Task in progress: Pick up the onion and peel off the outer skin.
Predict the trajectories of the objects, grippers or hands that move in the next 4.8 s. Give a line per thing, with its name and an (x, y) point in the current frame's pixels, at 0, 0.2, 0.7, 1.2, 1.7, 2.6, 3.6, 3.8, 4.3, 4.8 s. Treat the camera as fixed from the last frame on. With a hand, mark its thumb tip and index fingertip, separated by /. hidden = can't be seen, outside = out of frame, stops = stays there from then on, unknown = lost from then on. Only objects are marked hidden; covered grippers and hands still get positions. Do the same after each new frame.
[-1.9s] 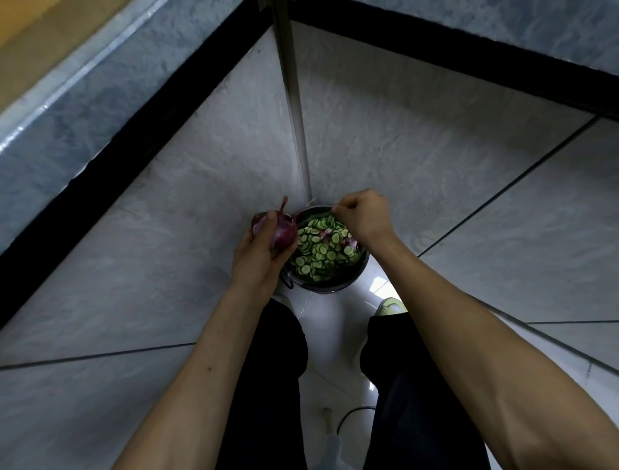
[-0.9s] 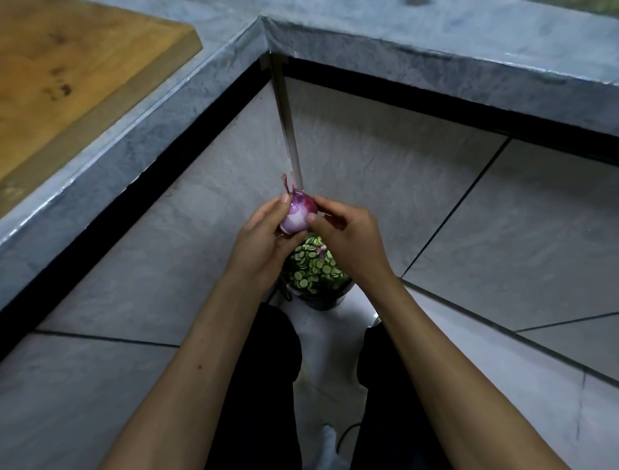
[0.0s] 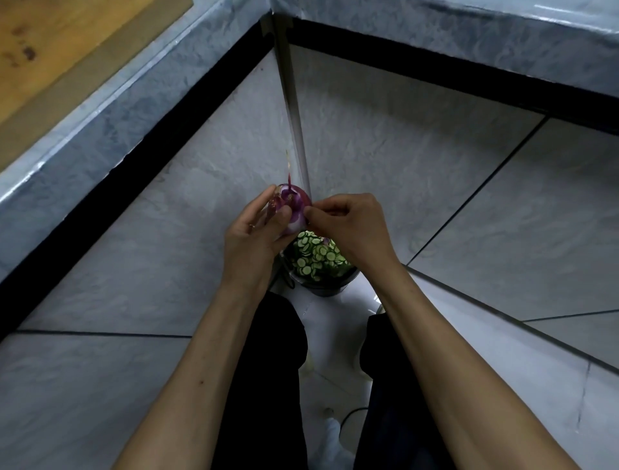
red onion: (291, 206) (293, 209) (299, 207) (308, 211) (310, 213) (306, 210) (322, 221) (325, 245) (326, 286) (327, 322)
small scrap of onion skin: hidden hidden hidden hidden hidden hidden hidden (367, 249) (360, 322) (360, 322)
left hand: (288, 211)/(283, 189) (291, 211)/(285, 190) (296, 209)/(288, 190) (307, 215)/(295, 191) (310, 227)/(300, 198) (310, 233)/(295, 199) (332, 235)/(322, 209) (339, 259)/(329, 232) (338, 301)/(329, 275) (331, 333)/(326, 314)
right hand: (309, 210)/(307, 212) (310, 210)/(308, 212) (311, 210)/(312, 213) (324, 218)/(321, 223) (328, 208)/(326, 198) (327, 207)/(327, 198) (343, 222)/(343, 216) (373, 244)/(375, 242) (382, 310)/(381, 310) (373, 344)/(374, 338)

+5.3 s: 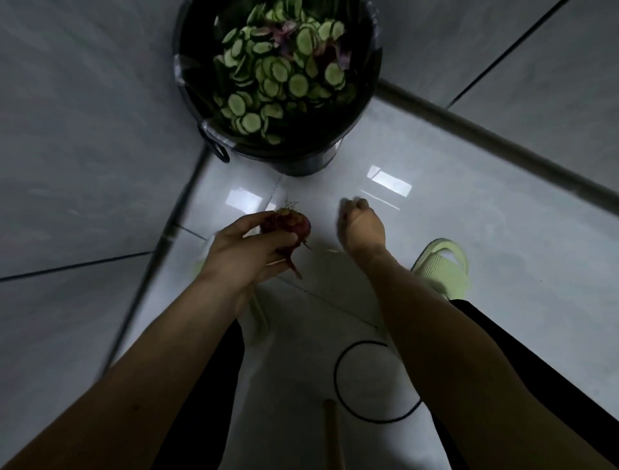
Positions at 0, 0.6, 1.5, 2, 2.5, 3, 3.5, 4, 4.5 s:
red onion: (287, 228) (264, 170) hidden outside outside hidden hidden hidden hidden
small scrap of onion skin: (361, 185) (366, 121) hidden hidden hidden hidden hidden hidden hidden
left hand: (294, 240)/(282, 214) (272, 191)/(262, 156) unknown
right hand: (343, 203)/(348, 209) (355, 123)/(348, 130) unknown

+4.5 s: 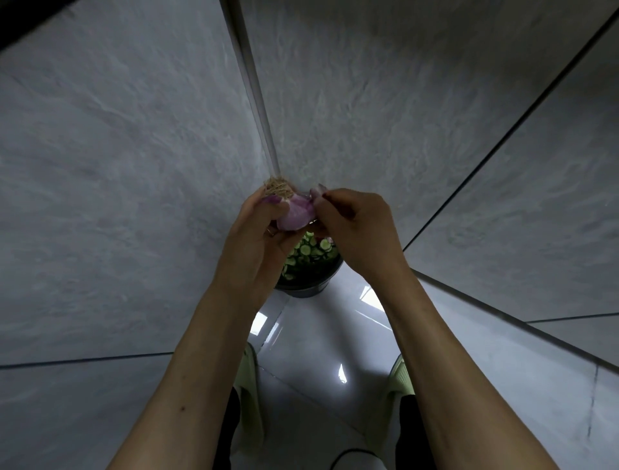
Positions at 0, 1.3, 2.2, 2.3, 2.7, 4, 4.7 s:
red onion: (291, 209) (266, 226) (286, 233) (285, 229) (279, 216) (280, 209) (292, 220)
left hand: (286, 206)/(294, 194) (263, 213)/(272, 210) (281, 217)/(293, 214) (286, 215)/(290, 205) (292, 235)/(284, 197) (276, 223)/(273, 200) (298, 246)/(286, 189)
right hand: (318, 195)/(315, 216) (294, 223)/(287, 223) (308, 220)/(301, 228) (308, 218)/(298, 220) (308, 219)/(312, 227) (295, 216)/(299, 179) (300, 221)/(313, 219)

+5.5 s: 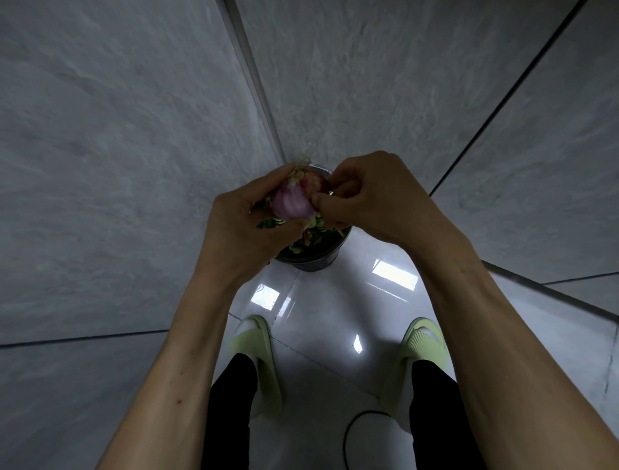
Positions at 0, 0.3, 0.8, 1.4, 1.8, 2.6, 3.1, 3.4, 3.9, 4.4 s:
red onion: (297, 197) (298, 196) (289, 191) (290, 193) (287, 184) (283, 191) (284, 192) (275, 181) (273, 166) (272, 182)
left hand: (305, 227)/(290, 165) (301, 225)/(294, 169) (301, 214)/(290, 164) (303, 214)/(294, 161) (295, 208)/(281, 161) (294, 210)/(292, 167) (296, 213)/(290, 165) (289, 204)/(274, 158) (284, 183)/(264, 150) (271, 189)/(273, 177)
right hand: (309, 195)/(327, 197) (325, 190)/(328, 193) (307, 197)/(312, 192) (310, 198)/(323, 201) (318, 184)/(319, 188) (307, 189)/(313, 200) (306, 195)/(317, 199) (299, 187)/(303, 188) (305, 167)/(299, 177) (299, 171)/(299, 187)

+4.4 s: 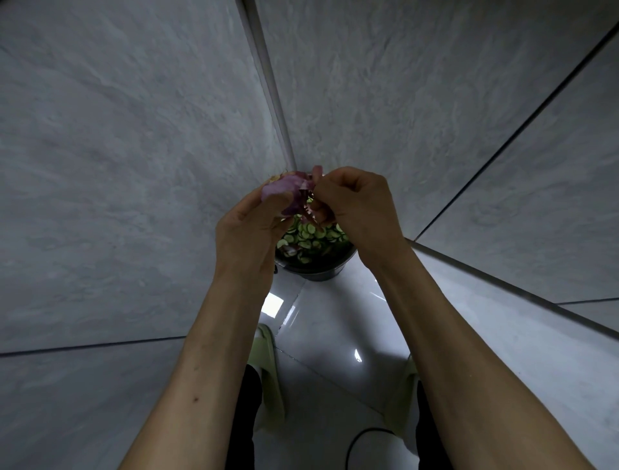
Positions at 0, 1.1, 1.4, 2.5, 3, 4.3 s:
red onion: (287, 194) (291, 193) (288, 189) (281, 197) (286, 199) (273, 201)
left hand: (286, 200)/(287, 188) (295, 205)/(291, 186) (296, 206)/(284, 182) (268, 202)/(280, 198) (284, 196)/(293, 193) (283, 202)/(283, 193)
right hand: (315, 183)/(315, 200) (319, 185)/(316, 198) (312, 193)/(312, 200) (308, 188)/(300, 173) (315, 174)/(313, 183) (293, 197)/(293, 179)

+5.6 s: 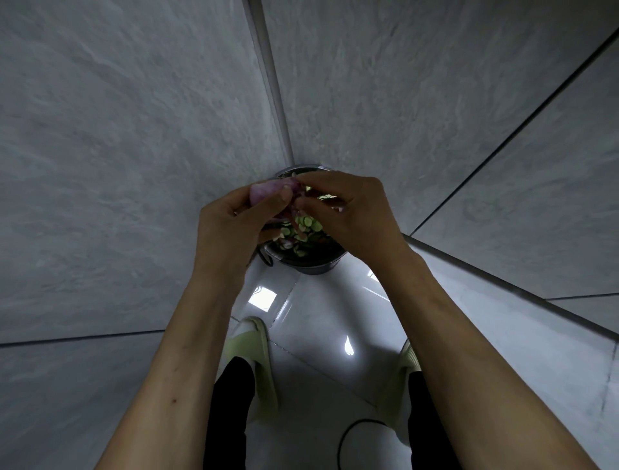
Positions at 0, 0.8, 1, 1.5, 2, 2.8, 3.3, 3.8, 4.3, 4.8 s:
red onion: (276, 195) (280, 194) (286, 193) (285, 190) (274, 189) (283, 194) (278, 181) (283, 183) (282, 177) (285, 177)
left hand: (285, 196)/(287, 190) (294, 210)/(280, 180) (301, 213)/(278, 172) (296, 215)/(273, 179) (283, 208)/(271, 178) (276, 194)/(289, 187) (274, 195)/(264, 172) (285, 199)/(268, 170) (280, 193)/(263, 167) (292, 190)/(268, 166)
right hand: (304, 195)/(301, 177) (304, 186)/(305, 173) (320, 180)/(312, 175) (316, 165)/(310, 187) (317, 182)/(315, 189) (300, 189)/(299, 170) (300, 176)/(302, 161) (304, 177)/(304, 175) (323, 177)/(309, 164) (323, 170)/(317, 175)

